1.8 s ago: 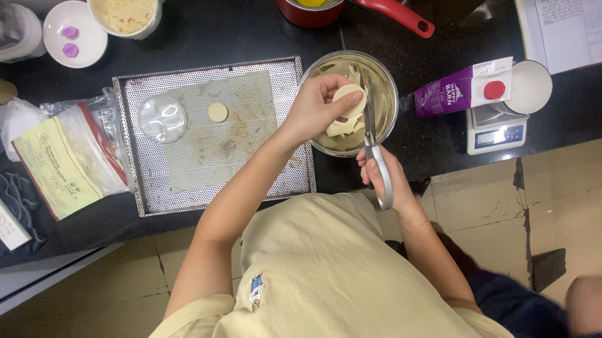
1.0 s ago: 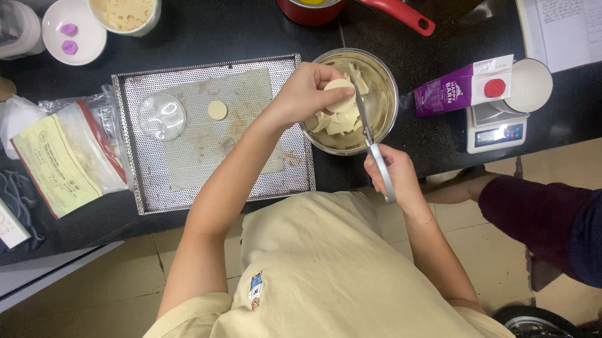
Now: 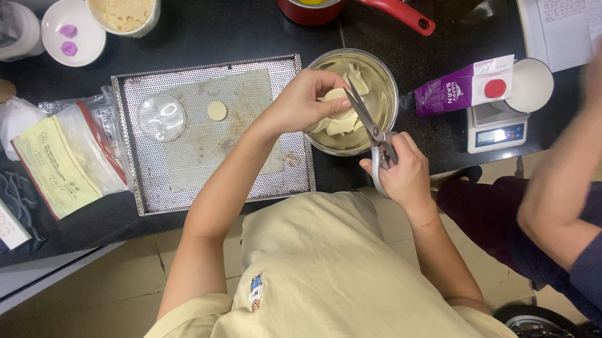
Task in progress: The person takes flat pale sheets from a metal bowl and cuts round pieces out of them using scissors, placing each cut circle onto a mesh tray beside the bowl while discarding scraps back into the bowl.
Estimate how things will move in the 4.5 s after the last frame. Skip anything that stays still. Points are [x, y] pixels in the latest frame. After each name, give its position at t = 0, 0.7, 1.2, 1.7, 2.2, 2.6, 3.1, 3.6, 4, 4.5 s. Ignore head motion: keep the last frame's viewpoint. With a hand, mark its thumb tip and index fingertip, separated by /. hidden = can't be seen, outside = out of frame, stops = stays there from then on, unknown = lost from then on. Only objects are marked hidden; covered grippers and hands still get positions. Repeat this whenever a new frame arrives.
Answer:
grey-handled scissors: [376, 133] [378, 135] [377, 136] [383, 138] [377, 143] [381, 145] [375, 140] [375, 142] [377, 143] [380, 134]
round pale dough piece: [338, 102] [337, 100] [336, 101] [337, 102] [334, 103] [336, 100] [335, 109] [328, 110] [328, 110] [326, 100]
left hand: [351, 105]/[351, 102] [352, 104]/[351, 100] [353, 106]/[351, 103] [349, 104]/[348, 104] [347, 108]/[346, 105] [344, 101]/[346, 87] [345, 109]/[348, 102] [341, 113]/[343, 106] [338, 111]/[339, 106] [327, 99]/[330, 77]
right hand: [360, 161]/[382, 142] [363, 162]/[383, 145] [360, 164]/[382, 147] [370, 164]/[387, 153] [363, 169]/[382, 156] [367, 165]/[377, 162] [359, 169]/[379, 149] [360, 172]/[382, 153] [364, 171]/[384, 153] [370, 156]/[374, 156]

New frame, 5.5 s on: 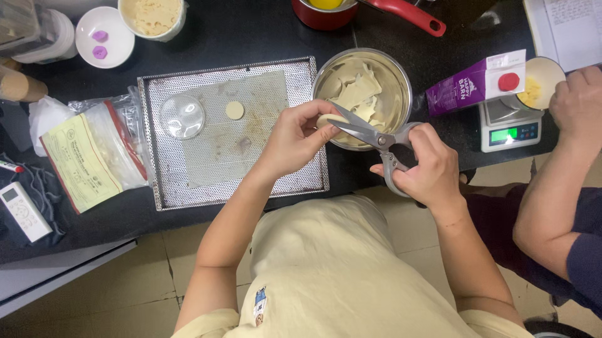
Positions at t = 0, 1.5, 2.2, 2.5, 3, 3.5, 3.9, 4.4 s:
grey-handled scissors: [382, 141] [393, 146] [391, 142] [391, 140] [392, 138] [397, 133] [395, 140] [390, 142]
round pale dough piece: [332, 124] [341, 121] [340, 115] [339, 113] [339, 111] [338, 107] [339, 109] [336, 114]
left hand: [340, 127]/[344, 119] [352, 123]/[350, 115] [350, 119]/[350, 112] [350, 116]/[350, 109] [352, 115]/[351, 107] [350, 111]/[351, 101] [350, 112]/[353, 105] [350, 126]/[350, 116]
right hand: [372, 168]/[404, 142] [380, 177]/[401, 157] [379, 173]/[401, 145] [379, 170]/[402, 144] [379, 168]/[403, 144] [383, 162]/[403, 146] [378, 171]/[398, 149] [378, 175]/[402, 146]

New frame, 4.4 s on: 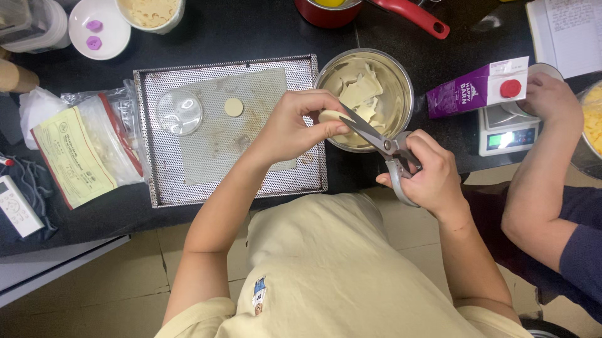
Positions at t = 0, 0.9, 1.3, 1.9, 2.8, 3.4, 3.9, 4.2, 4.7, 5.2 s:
grey-handled scissors: [388, 146] [389, 148] [390, 143] [387, 144] [402, 137] [381, 146] [383, 147] [383, 148] [381, 148] [397, 138]
round pale dough piece: [334, 118] [327, 118] [330, 112] [325, 112] [324, 105] [326, 110] [320, 115] [319, 114] [316, 115] [318, 110]
left hand: [347, 130]/[347, 120] [341, 133]/[339, 120] [342, 122]/[344, 112] [339, 125]/[340, 113] [335, 107]/[335, 95] [336, 116]/[337, 107] [333, 128]/[332, 116] [330, 127]/[331, 114] [329, 129]/[329, 115] [330, 117]/[328, 104]
right hand: [375, 180]/[399, 152] [382, 180]/[404, 157] [380, 178]/[404, 156] [377, 175]/[402, 153] [383, 166]/[402, 151] [368, 179]/[388, 151] [372, 183]/[399, 155] [373, 182]/[401, 154] [373, 181]/[401, 157] [377, 167]/[399, 150]

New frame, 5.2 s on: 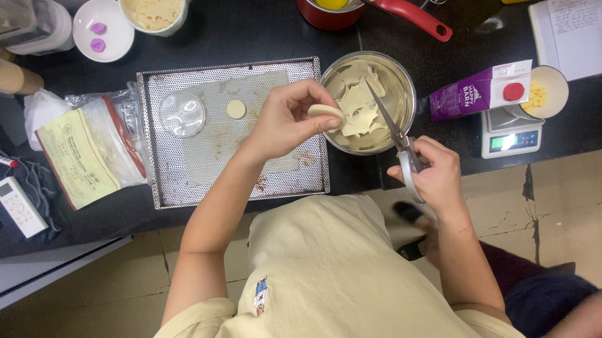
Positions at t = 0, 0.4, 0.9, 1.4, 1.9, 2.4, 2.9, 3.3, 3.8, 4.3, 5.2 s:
grey-handled scissors: [402, 143] [390, 151] [392, 152] [392, 151] [406, 129] [398, 121] [408, 131] [417, 155] [436, 161] [435, 154] [427, 155]
round pale dough piece: [325, 115] [335, 114] [333, 118] [335, 118] [314, 131] [260, 137] stops
left hand: [338, 123]/[336, 110] [347, 124]/[349, 113] [344, 129]/[345, 118] [346, 127]/[346, 117] [320, 133]/[319, 130] [238, 120]/[231, 107] [116, 133]/[102, 129] [282, 131]/[289, 121] [359, 124]/[369, 115] [373, 85]/[379, 84] [365, 98]/[365, 97]
right hand: [382, 171]/[404, 155] [374, 184]/[398, 155] [377, 186]/[402, 157] [381, 183]/[401, 157] [398, 146]/[393, 157] [397, 140]/[384, 150] [398, 146]/[388, 154] [403, 162]/[398, 172] [419, 169]/[417, 177] [421, 162]/[417, 170] [413, 165]/[412, 171]

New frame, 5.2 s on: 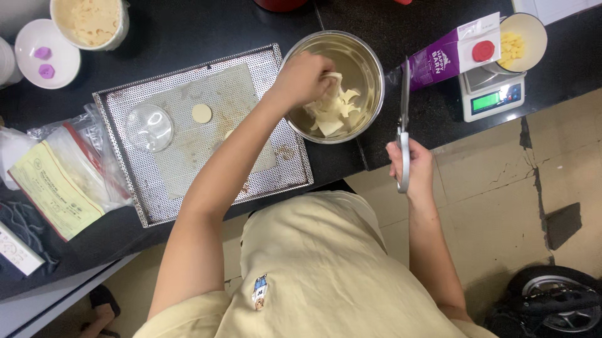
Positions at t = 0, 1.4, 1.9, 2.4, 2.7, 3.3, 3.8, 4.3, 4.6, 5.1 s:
grey-handled scissors: [403, 131] [359, 140] [360, 138] [350, 137] [346, 138] [351, 135] [378, 73] [379, 58] [367, 56] [346, 46]
flat pale dough sheet: [329, 84] [334, 76] [309, 61] [332, 94] [326, 91] [321, 92] [327, 97] [326, 93] [321, 81] [316, 79]
left hand: [330, 81]/[330, 80] [321, 81]/[324, 73] [310, 69]/[304, 57] [336, 95]/[332, 83] [333, 92]/[330, 79] [321, 84]/[318, 79] [317, 90]/[321, 83] [310, 88]/[322, 82] [315, 84]/[317, 71] [304, 68]/[316, 66]
right hand: [389, 144]/[390, 149] [357, 160]/[351, 158] [357, 156]/[349, 159] [352, 152]/[337, 151] [349, 153]/[336, 162] [353, 147]/[343, 159] [336, 107]/[350, 100] [335, 93]/[350, 88] [326, 91]/[349, 80] [322, 79]/[339, 61]

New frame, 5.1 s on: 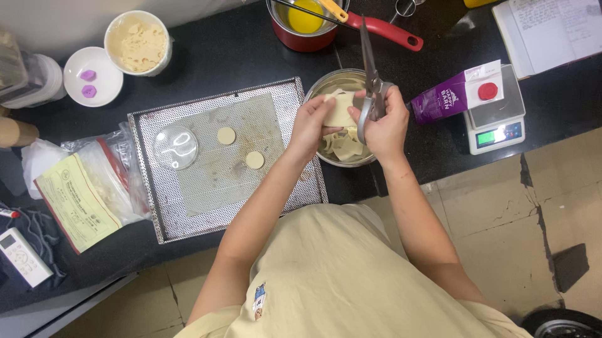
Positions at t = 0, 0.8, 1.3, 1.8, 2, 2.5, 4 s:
grey-handled scissors: [373, 83] [362, 102] [416, 85] [360, 110] [355, 115] [392, 90] [393, 82]
flat pale dough sheet: [340, 110] [333, 109] [321, 106] [336, 110] [339, 110] [336, 119] [344, 107]
left hand: [332, 99]/[341, 99] [315, 93]/[333, 98] [322, 97]/[327, 95] [331, 111]/[344, 101] [331, 115]/[343, 105] [339, 121]/[342, 113] [346, 108]/[349, 104]
right hand: [349, 109]/[367, 94] [347, 109]/[361, 101] [367, 106]/[378, 104] [348, 122]/[361, 109] [357, 122]/[359, 110] [361, 104]/[373, 101] [355, 103]/[371, 99]

